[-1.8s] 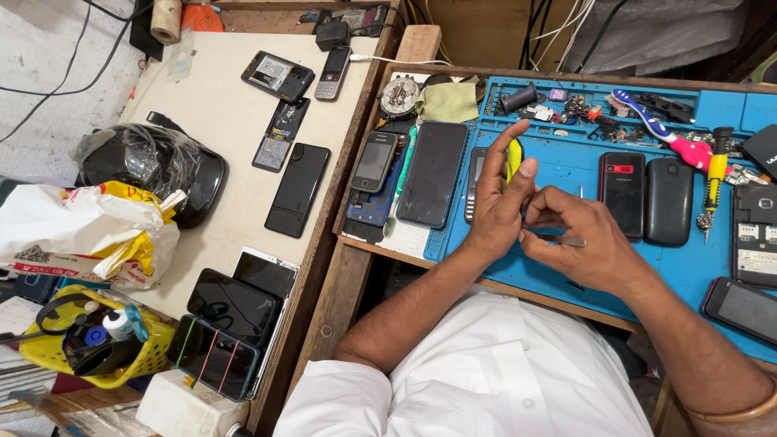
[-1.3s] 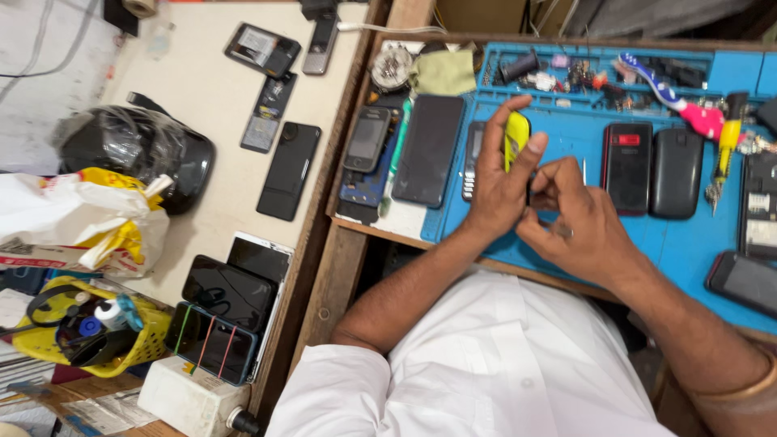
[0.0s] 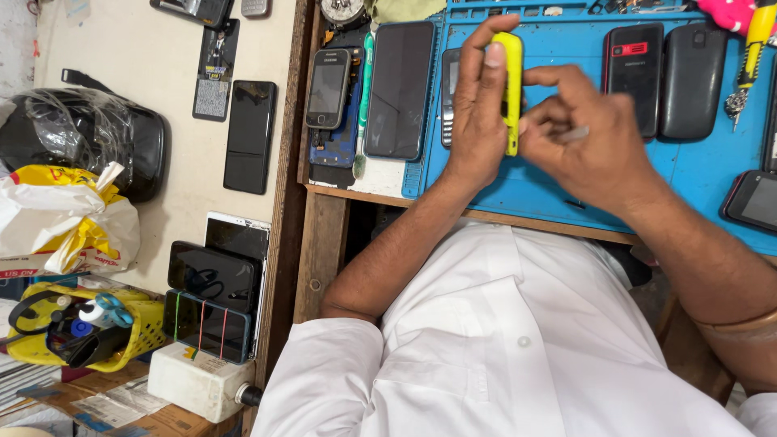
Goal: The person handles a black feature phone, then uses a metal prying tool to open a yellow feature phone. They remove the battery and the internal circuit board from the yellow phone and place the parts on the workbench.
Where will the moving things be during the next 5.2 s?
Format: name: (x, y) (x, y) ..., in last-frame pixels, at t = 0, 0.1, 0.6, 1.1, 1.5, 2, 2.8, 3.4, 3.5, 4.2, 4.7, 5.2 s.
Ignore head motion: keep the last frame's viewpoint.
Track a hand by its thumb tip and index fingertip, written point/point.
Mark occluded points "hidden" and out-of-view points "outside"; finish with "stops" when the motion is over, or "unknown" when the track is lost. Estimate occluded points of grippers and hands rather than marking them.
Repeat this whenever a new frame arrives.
yellow phone housing: (510, 92) (517, 94) (513, 94) (517, 96) (523, 88) (540, 88) (536, 88) (537, 91) (540, 89) (503, 71) (501, 71) (503, 59)
metal tweezers: (571, 135) (576, 123) (576, 129) (574, 128) (581, 115) (591, 113) (612, 109) (615, 103) (616, 101) (550, 137) stops
left hand: (490, 57)/(512, 24) (497, 56)/(522, 29) (495, 58)/(519, 32) (499, 59)/(526, 37) (525, 72)/(532, 34) (580, 138)/(555, 30) (563, 131)/(547, 43) (568, 130)/(553, 44) (568, 131)/(554, 45) (526, 68)/(520, 19) (543, 80)/(509, 20) (550, 65)/outside
right hand: (527, 121)/(529, 79) (531, 111)/(536, 81) (526, 140)/(525, 83) (527, 119)/(536, 79) (538, 104)/(547, 77) (574, 89)/(575, 45) (562, 88)/(566, 47) (567, 85)/(569, 53) (572, 82)/(571, 56) (562, 100)/(567, 79) (534, 117)/(536, 96) (546, 112)/(537, 79)

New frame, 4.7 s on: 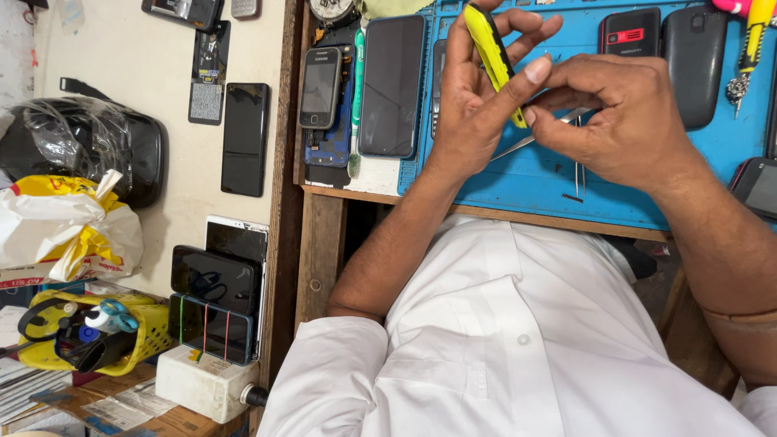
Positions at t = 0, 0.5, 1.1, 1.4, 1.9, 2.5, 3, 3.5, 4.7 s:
yellow phone housing: (495, 64) (496, 52) (492, 53) (488, 45) (490, 54) (542, 87) (529, 76) (532, 73) (510, 94)
left hand: (538, 71)/(503, 11) (543, 57)/outside (533, 55)/outside (528, 48)/outside (503, 37)/outside (557, 127)/(555, 45) (540, 105)/(534, 54) (549, 103)/(522, 42) (528, 71)/(516, 18)
right hand: (530, 110)/(532, 89) (541, 105)/(532, 71) (534, 117)/(529, 82) (542, 107)/(538, 56) (528, 93)/(525, 52) (600, 41)/(572, 50) (574, 69)/(552, 33) (576, 75)/(553, 29) (530, 96)/(531, 29)

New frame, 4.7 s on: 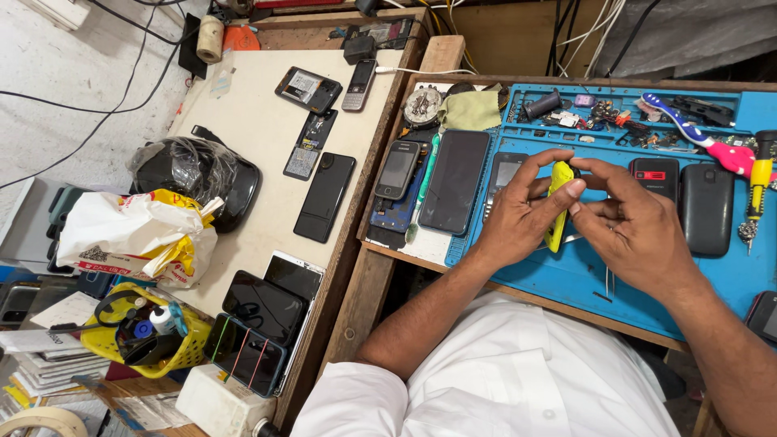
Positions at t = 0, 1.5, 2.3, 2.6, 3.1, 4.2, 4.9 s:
yellow phone housing: (560, 204) (558, 205) (551, 200) (555, 200) (525, 193) (535, 201) (525, 205)
black phone front cover with keypad: hidden (578, 192) (573, 194) (582, 193) (604, 177) (602, 196) (594, 199)
small white-backed LCD screen: hidden hidden hidden (572, 182) (596, 158) (606, 181) (600, 181)
left hand: (577, 190)/(569, 154) (565, 184)/(561, 156) (555, 182)/(545, 163) (559, 170)/(552, 149) (506, 157)/(538, 142) (515, 167)/(538, 159) (508, 165)/(532, 159)
right hand: (575, 209)/(580, 163) (572, 223)/(572, 175) (564, 235)/(568, 181) (575, 228)/(580, 174) (622, 208)/(626, 147) (620, 194)/(625, 187) (620, 191)/(627, 179)

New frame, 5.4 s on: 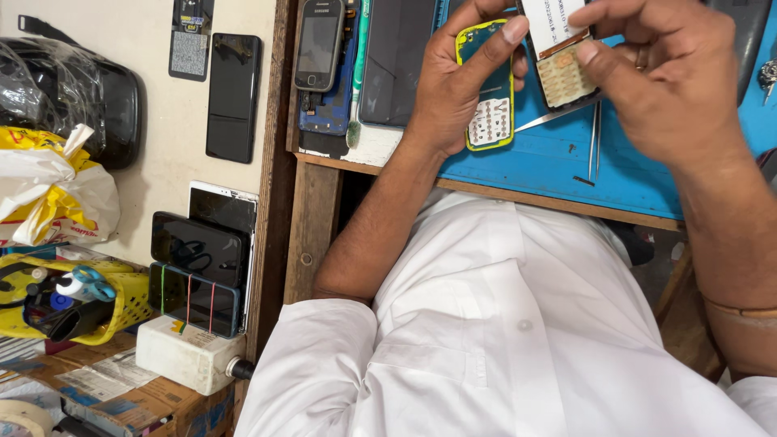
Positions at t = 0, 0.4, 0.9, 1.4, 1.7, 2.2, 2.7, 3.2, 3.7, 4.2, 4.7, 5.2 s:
yellow phone housing: (486, 86) (483, 80) (472, 73) (485, 75) (513, 55) (581, 67) (436, 40) (430, 35) (514, 59) (520, 71) (482, 26) (455, 35)
black phone front cover with keypad: (561, 55) (558, 57) (539, 73) (534, 66) stops
teal circuit board: (488, 89) (482, 79) (473, 73) (486, 75) (514, 53) (580, 67) (437, 38) (432, 34) (570, 49) (546, 66) (525, 82) (574, 55)
small white-backed LCD screen: (554, 23) (554, 28) (528, 43) (523, 44) (519, 45) stops
metal tweezers: (556, 114) (556, 114) (556, 114) (556, 114) (556, 114) (556, 114) (556, 114) (563, 90) (569, 68) (581, 85) (581, 73) (610, 79)
left hand: (515, 35)/(525, 17) (441, 5)/(507, 16) (414, 13)/(491, 33) (425, 22)/(508, 18) (468, 21)/(522, 10) (537, 108)/(540, 24) (449, 26)/(460, 3) (389, 14)/(460, 26) (540, 103)/(524, 61) (548, 107)/(533, 35) (488, 36)/outside (430, 15)/outside
right hand: (581, 46)/(578, 20) (591, 48)/(590, 44) (543, 79)/(568, 32) (506, 111)/(511, 89) (531, 85)/(528, 66) (630, 31)/(633, 31) (579, 132)/(585, 96) (558, 121)/(562, 93) (583, 53)/(570, 78) (584, 57)/(564, 73) (571, 61)/(558, 52) (607, 38)/(598, 50)

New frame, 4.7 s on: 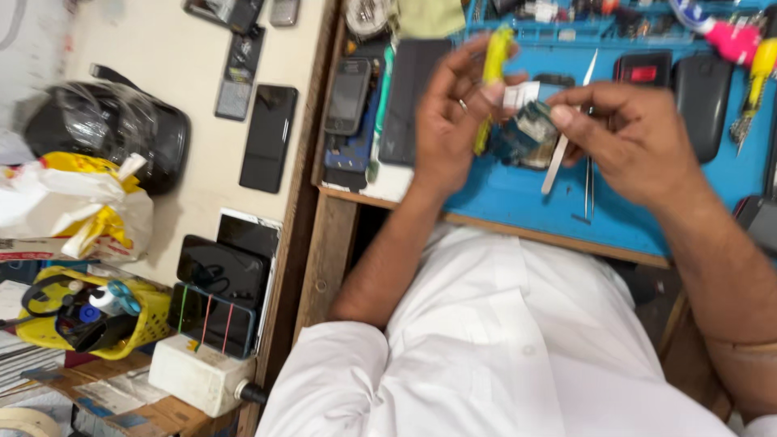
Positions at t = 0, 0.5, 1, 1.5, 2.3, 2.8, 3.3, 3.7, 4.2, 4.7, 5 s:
yellow phone housing: (492, 87) (471, 93) (525, 124) (527, 174) (493, 180) stops
teal circuit board: (527, 132) (567, 113) (617, 64) (638, 51) (623, 59) (592, 81) (614, 75) (607, 83) (599, 92) (552, 99) (533, 100)
metal tweezers: (568, 125) (594, 130) (642, 104) (653, 103) (654, 97) (636, 104) (623, 108) (600, 125) (583, 141) (548, 165) (544, 174)
left hand: (497, 96)/(488, 52) (450, 78)/(458, 47) (517, 132)/(531, 62) (532, 160)/(561, 123) (554, 131)/(554, 86) (503, 223)/(487, 192) unknown
right hand: (565, 118)/(554, 111) (592, 101)/(586, 111) (659, 41)/(639, 64) (679, 37)/(660, 55) (691, 58)/(666, 75) (688, 73)/(664, 85) (670, 65)/(652, 78) (648, 83)/(633, 95) (625, 102)/(626, 95) (564, 129)/(567, 122) (555, 130)/(553, 143)

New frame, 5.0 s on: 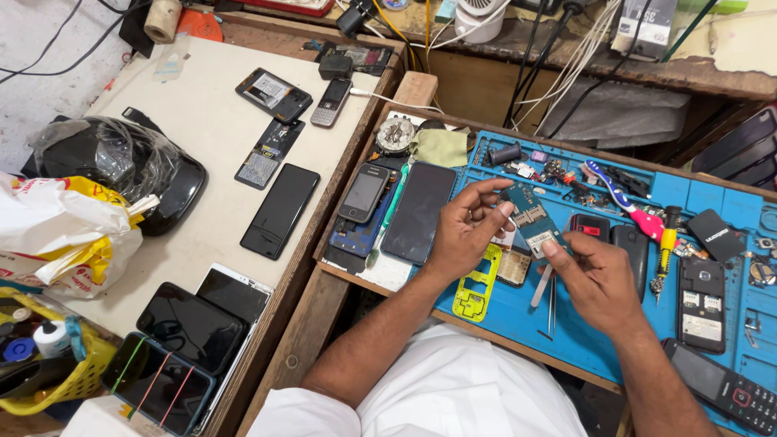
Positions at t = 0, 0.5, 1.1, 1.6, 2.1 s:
teal circuit board: (534, 221) (532, 224) (604, 195) (603, 194) (582, 198)
small white-backed LCD screen: hidden hidden (512, 235) (506, 201) (507, 204)
metal tweezers: (544, 279) (557, 288) (595, 274) (595, 272) (576, 271)
left hand: (508, 211)/(509, 185) (508, 208)/(518, 213) (516, 261)/(519, 220) (493, 195)/(513, 178) (477, 184)/(510, 187)
right hand: (550, 248)/(543, 258) (544, 252)/(545, 263) (620, 222)/(600, 240) (623, 224)/(600, 238) (595, 230)/(577, 236)

